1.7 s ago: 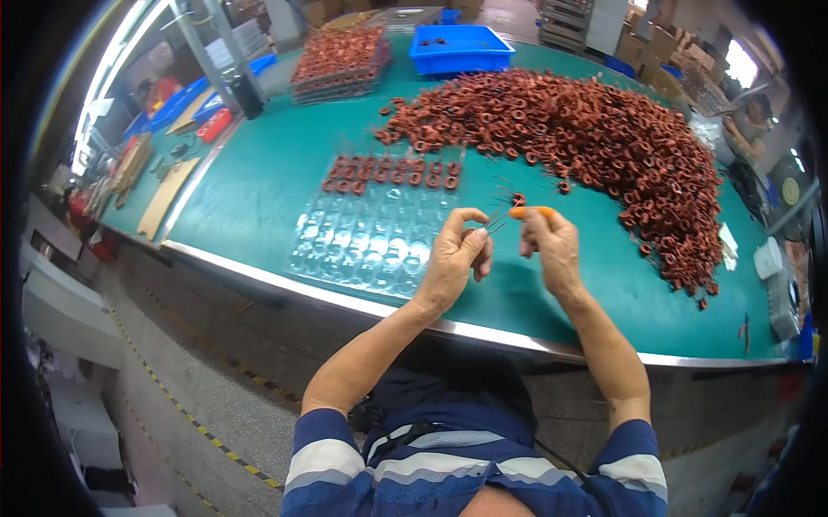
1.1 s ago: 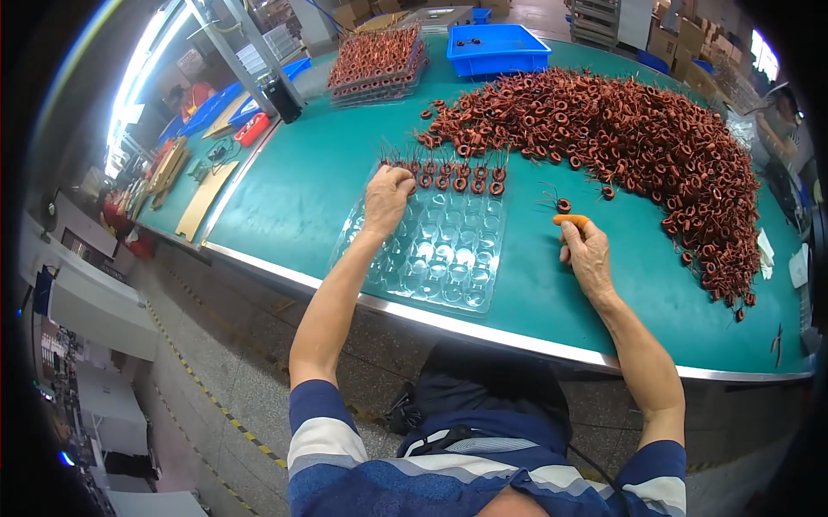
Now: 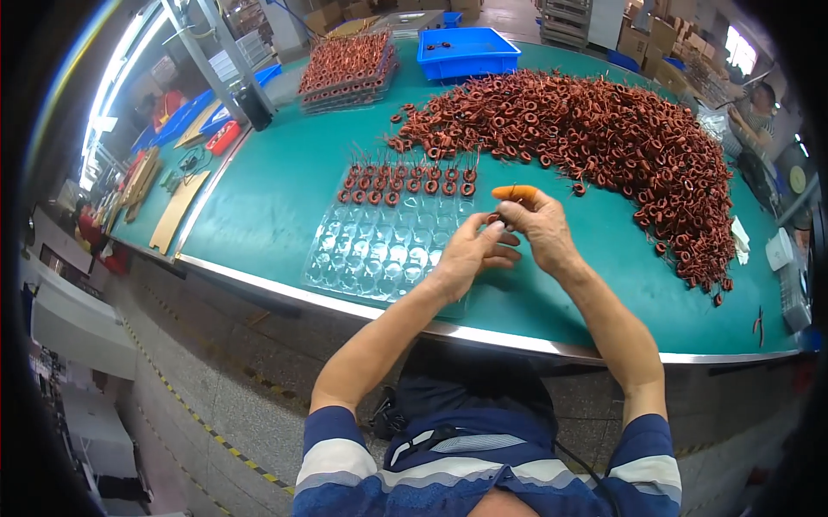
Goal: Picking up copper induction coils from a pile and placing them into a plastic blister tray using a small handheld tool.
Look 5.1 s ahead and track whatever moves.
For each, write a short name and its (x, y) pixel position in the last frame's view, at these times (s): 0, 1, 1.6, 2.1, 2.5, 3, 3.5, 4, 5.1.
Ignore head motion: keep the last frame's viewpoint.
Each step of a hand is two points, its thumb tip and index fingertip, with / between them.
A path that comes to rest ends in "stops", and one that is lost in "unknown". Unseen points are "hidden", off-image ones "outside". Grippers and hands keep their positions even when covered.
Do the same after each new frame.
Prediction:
copper wire ring coil: (495, 221) (483, 223) (480, 222) (477, 229) (468, 230) (482, 228) (477, 226) (491, 230) (402, 197)
left hand: (495, 221)/(500, 218) (488, 213)/(496, 217) (488, 226)/(489, 210) (481, 224)/(487, 224) (478, 230)/(483, 228) (488, 227)/(485, 219) (488, 237)/(483, 226) (484, 226)/(492, 218) (406, 190)/(403, 186)
right hand: (507, 204)/(501, 195) (519, 200)/(512, 213) (500, 217)/(489, 225) (511, 205)/(507, 218) (501, 220)/(498, 223) (500, 217)/(495, 232) (500, 226)/(503, 236) (499, 216)/(494, 221) (578, 186)/(580, 179)

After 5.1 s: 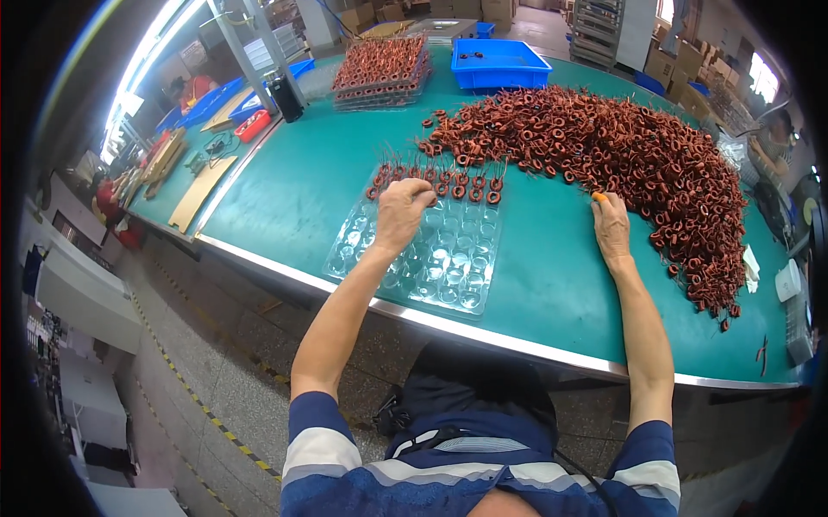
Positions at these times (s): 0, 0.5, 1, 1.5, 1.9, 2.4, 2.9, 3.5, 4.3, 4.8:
copper wire ring coil: hidden (600, 198) (532, 227) (513, 236) (510, 233) (504, 232) (507, 238) (505, 244) (517, 246) (510, 243)
left hand: (432, 193)/(430, 189) (437, 193)/(435, 190) (529, 226)/(531, 230) (515, 225)/(521, 230) (517, 233)/(521, 229) (513, 239)/(515, 225) (515, 239)/(513, 226) (509, 243)/(518, 243) (515, 256)/(513, 238) (510, 243)/(511, 238)
right hand: (597, 203)/(599, 197) (606, 191)/(603, 187) (546, 212)/(533, 209) (537, 233)/(543, 231) (541, 222)/(545, 220) (544, 215)/(529, 225) (534, 223)/(524, 240) (529, 228)/(524, 236) (528, 231)/(521, 246) (525, 231)/(524, 244)

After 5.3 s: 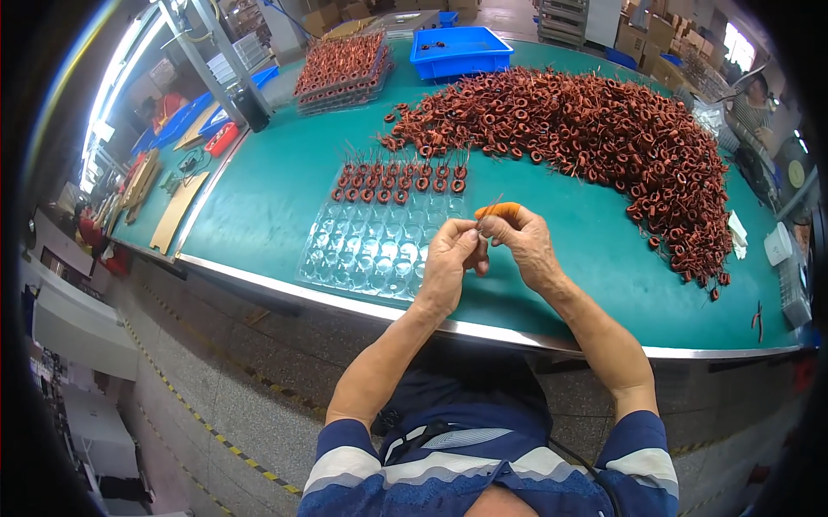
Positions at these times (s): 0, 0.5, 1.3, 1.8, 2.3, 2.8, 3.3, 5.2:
copper wire ring coil: (474, 234) (464, 240) (453, 248) (467, 249) (408, 189) (407, 198) (416, 199) (416, 199)
left hand: (472, 229)/(480, 228) (465, 233)/(474, 235) (466, 244)/(469, 248) (472, 248)/(468, 247) (411, 184)/(409, 183) (402, 191)/(399, 188) (396, 219)/(397, 213) (499, 242)/(501, 239)
right hand: (490, 214)/(481, 217) (495, 210)/(487, 222) (497, 210)/(496, 217) (483, 230)/(486, 238) (496, 208)/(490, 210) (548, 198)/(546, 189) (586, 190)/(592, 177) (510, 215)/(500, 216)

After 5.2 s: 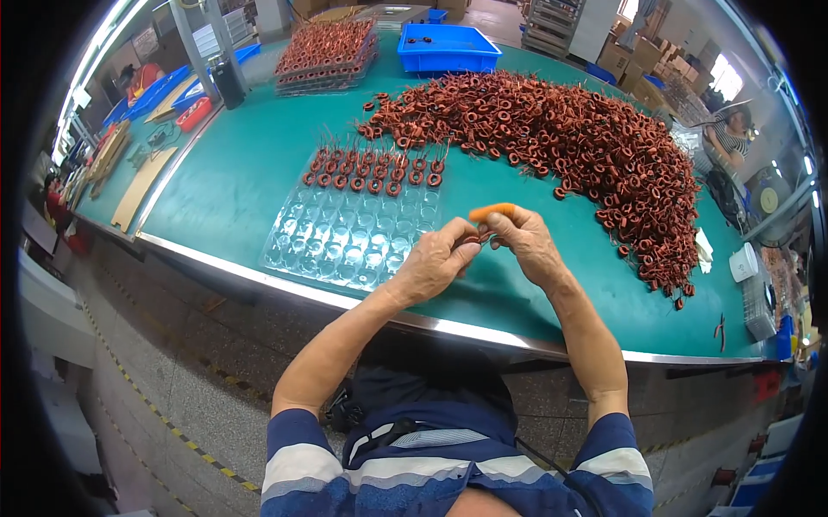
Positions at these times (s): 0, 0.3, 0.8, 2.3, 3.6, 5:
copper wire ring coil: (472, 240) (483, 233) (481, 235) (454, 236) (457, 242) hidden
left hand: (476, 240)/(477, 237) (487, 232)/(496, 234) (485, 224)/(495, 230) (457, 225)/(465, 237) (467, 236)/(472, 241) (443, 279)/(443, 263)
right hand: (490, 215)/(479, 215) (494, 219)/(488, 222) (494, 227)/(504, 225) (496, 212)/(484, 219) (489, 225)/(480, 219) (459, 252)/(459, 265)

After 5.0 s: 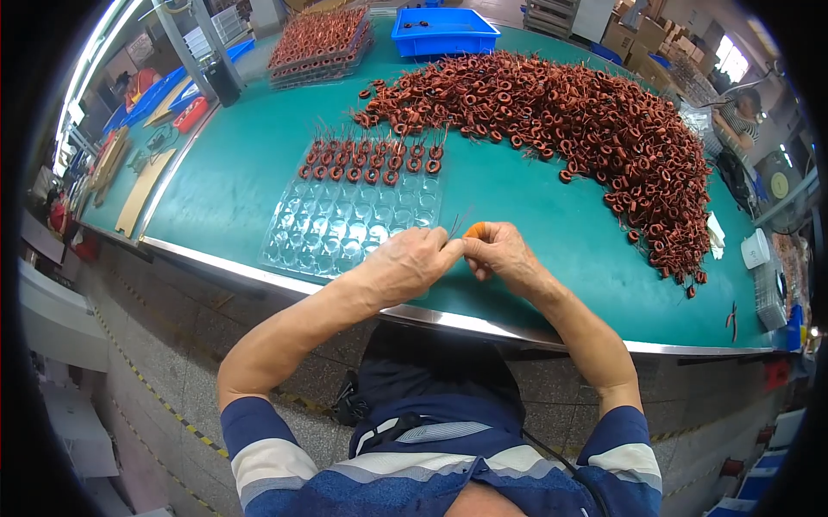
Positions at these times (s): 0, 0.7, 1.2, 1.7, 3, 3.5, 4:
copper wire ring coil: hidden (451, 236) (444, 234) (450, 238) (404, 180) stops
left hand: (444, 268)/(442, 252) (456, 246)/(450, 234) (452, 232)/(459, 217) (453, 236)/(460, 238) (407, 172)/(406, 169) unknown
right hand: (458, 240)/(460, 252) (469, 226)/(467, 237) (468, 223)/(461, 210) (484, 206)/(464, 218) (533, 185)/(533, 173) (574, 179)/(580, 176) (569, 179)/(575, 180)

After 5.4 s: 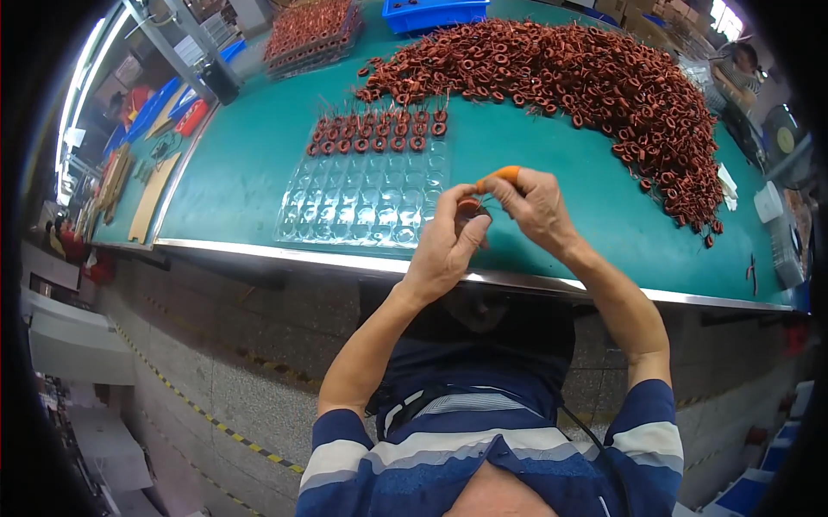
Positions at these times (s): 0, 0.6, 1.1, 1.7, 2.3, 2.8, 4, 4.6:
copper wire ring coil: (470, 209) (472, 199) (458, 202) (463, 222) (470, 238) (467, 247) (474, 255) (469, 255)
left hand: (482, 218)/(471, 191) (487, 208)/(487, 190) (469, 198)/(472, 199) (474, 224)/(471, 202) (481, 242)/(488, 229) (478, 247)/(481, 238) (477, 272)/(479, 245) (476, 261)/(472, 242)
right hand: (492, 179)/(488, 183) (509, 206)/(515, 207) (504, 197)/(496, 194) (501, 197)/(486, 215) (501, 220)/(494, 221) (500, 247)/(500, 238) (498, 239)/(490, 253) (493, 248)/(490, 244)

